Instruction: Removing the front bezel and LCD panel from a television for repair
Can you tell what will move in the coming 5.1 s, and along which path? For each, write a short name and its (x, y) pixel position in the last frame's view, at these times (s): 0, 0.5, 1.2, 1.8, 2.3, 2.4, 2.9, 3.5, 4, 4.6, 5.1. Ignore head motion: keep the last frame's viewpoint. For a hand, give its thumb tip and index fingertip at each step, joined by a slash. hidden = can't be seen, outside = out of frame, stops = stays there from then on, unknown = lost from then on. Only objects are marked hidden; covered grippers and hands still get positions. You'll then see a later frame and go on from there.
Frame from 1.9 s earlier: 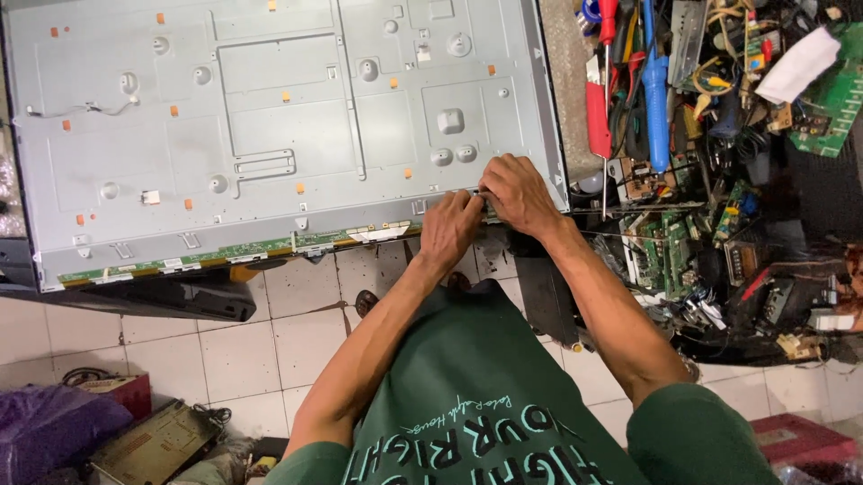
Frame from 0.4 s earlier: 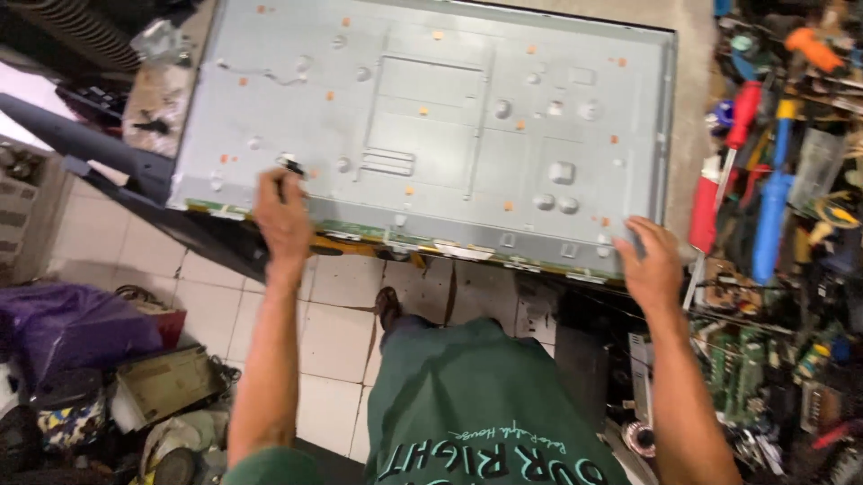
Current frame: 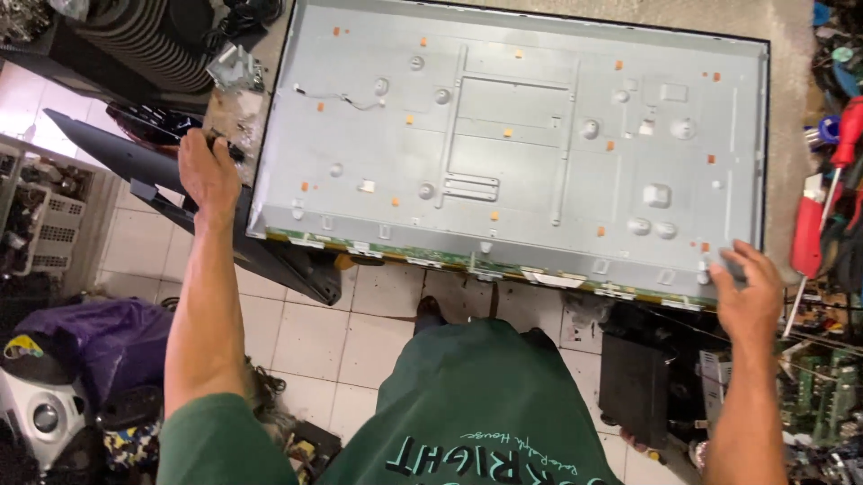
Sharp flat-screen television: (512, 145) (512, 145) (512, 145) (488, 142) (503, 140) (503, 140) (503, 140) (503, 140) (500, 141) (510, 133) (505, 131)
small black plastic clip: (227, 145) (233, 124) hidden hidden hidden hidden hidden hidden hidden hidden hidden
left hand: (218, 141)/(209, 147) (236, 128)/(229, 125) (206, 120)/(216, 116) (229, 232)/(226, 232) (418, 274)/(418, 280) (462, 280)/(452, 270) (480, 263)/(475, 257) (414, 222)/(409, 225) (243, 222)/(233, 221) (264, 167)/(252, 176) (255, 148)/(240, 162)
right hand: (716, 266)/(723, 252) (713, 266)/(719, 254) (722, 262)/(726, 251) (773, 281)/(777, 269) (712, 270)/(734, 257) (623, 290)/(643, 269) (600, 283)/(613, 277) (712, 254)/(712, 253) (772, 226)/(774, 221) (744, 202)/(773, 207) (773, 167)/(766, 197)

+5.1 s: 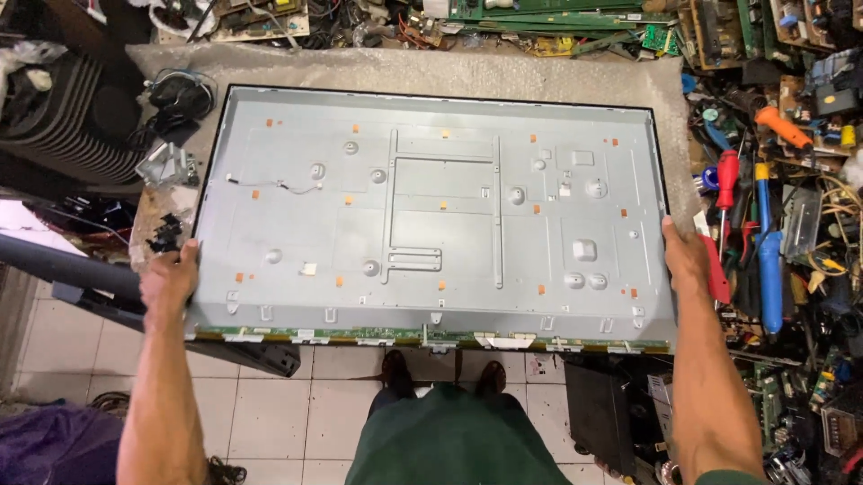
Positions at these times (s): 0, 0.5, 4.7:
Sharp flat-screen television: (440, 209) (428, 214) (587, 237)
left hand: (193, 244)/(178, 258) (167, 237)/(157, 272) (217, 253)/(221, 260)

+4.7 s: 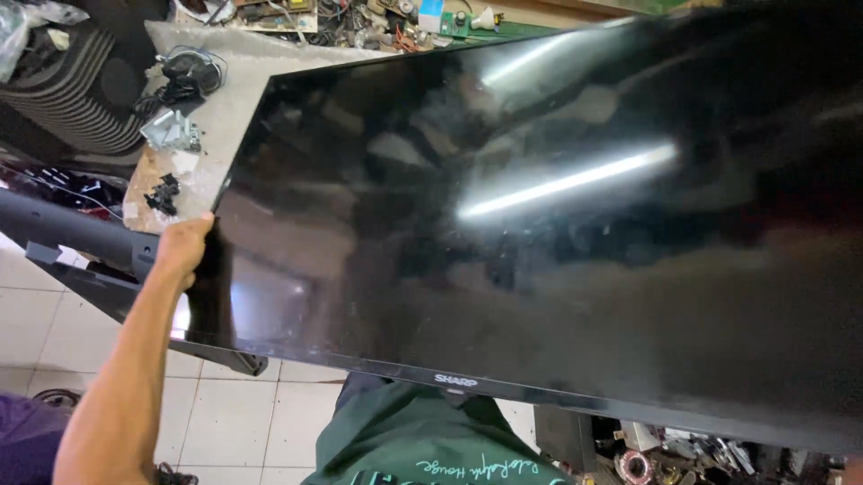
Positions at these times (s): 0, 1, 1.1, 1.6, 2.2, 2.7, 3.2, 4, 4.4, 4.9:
Sharp flat-screen television: (553, 222) (415, 223) (410, 223) (423, 224) (429, 222) (440, 215) (441, 207) (440, 217) stops
left hand: (209, 214)/(209, 226) (180, 209)/(176, 234) (178, 208)/(177, 232) (185, 208)/(180, 234) (183, 251)/(173, 278) (183, 271)/(184, 278) (186, 277)/(181, 279) (182, 281)/(184, 282) (186, 281)/(187, 282) (188, 285)/(189, 282)

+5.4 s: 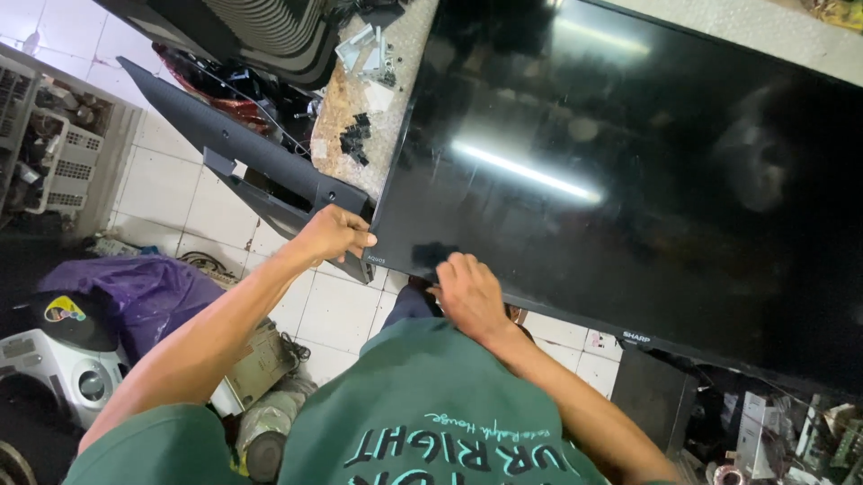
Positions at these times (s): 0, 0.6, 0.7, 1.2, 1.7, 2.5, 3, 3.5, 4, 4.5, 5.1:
left hand: (374, 237)/(372, 234) (374, 239)/(371, 235) (374, 241)/(371, 236) (372, 240)/(366, 231) (374, 237)/(371, 230) (374, 236)/(373, 231) (378, 226)/(378, 222) (379, 225)/(377, 219) (381, 221)/(381, 216) (383, 208)/(380, 201) (396, 189)/(387, 176)
right hand: (435, 284)/(448, 277) (404, 289)/(417, 280) (388, 300)/(404, 299) (381, 263)/(376, 265) (375, 259)/(372, 262) (380, 258)/(379, 263) (373, 256)/(376, 261) stops

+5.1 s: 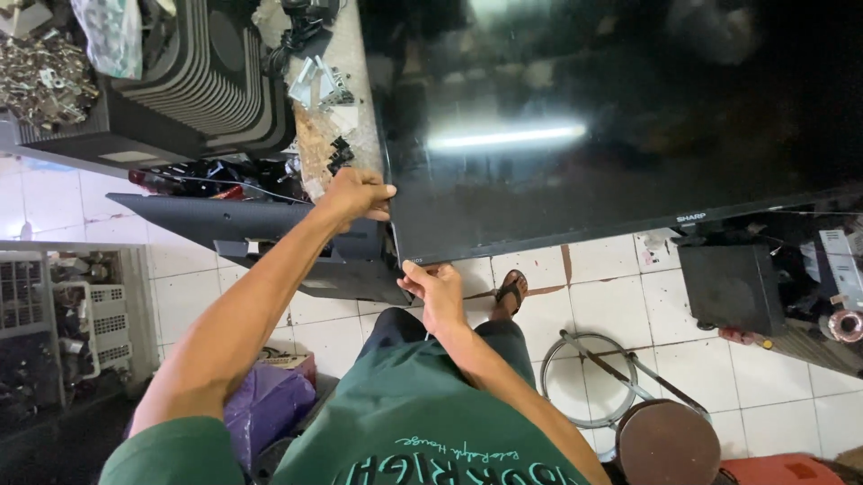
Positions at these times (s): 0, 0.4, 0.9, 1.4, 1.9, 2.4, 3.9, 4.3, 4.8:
left hand: (396, 191)/(382, 186) (400, 222)/(392, 221) (401, 257)/(396, 239) (402, 265)/(400, 239) (408, 271)/(403, 243) (400, 250)/(395, 227) (365, 34)/(359, 45) (362, 20)/(356, 26) (363, 38)/(358, 39)
right hand: (402, 263)/(410, 267) (402, 265)/(409, 266) (402, 263)/(411, 265) (405, 259)/(409, 263) (407, 259)/(411, 265) (414, 263)/(420, 270) outside outside outside

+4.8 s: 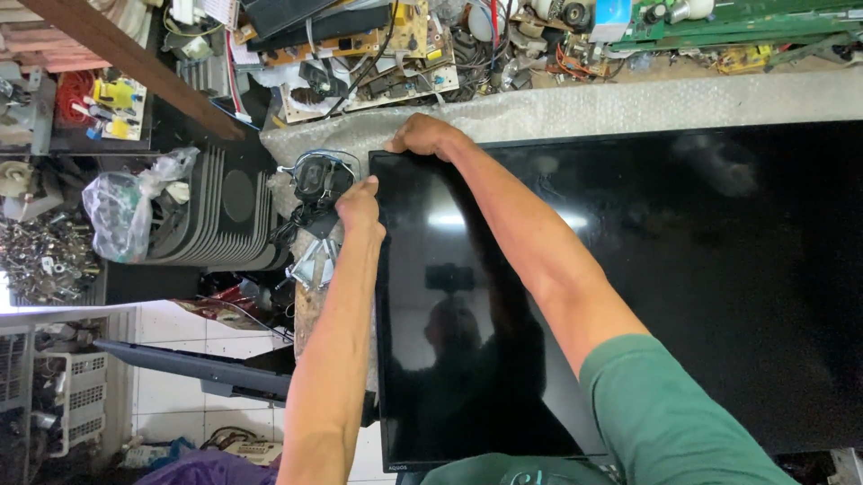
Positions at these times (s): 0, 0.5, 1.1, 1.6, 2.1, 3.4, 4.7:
left hand: (376, 185)/(370, 181) (363, 201)/(366, 192) (381, 177)/(379, 173) (370, 179)/(368, 182) (373, 188)/(375, 173) (374, 163)/(369, 157) (382, 184)/(366, 178)
right hand: (386, 145)/(393, 146) (381, 150)/(392, 143) (379, 154)/(386, 154) (376, 153)/(385, 148) (369, 151)/(379, 151) (420, 145)/(451, 137) (405, 149)/(439, 136)

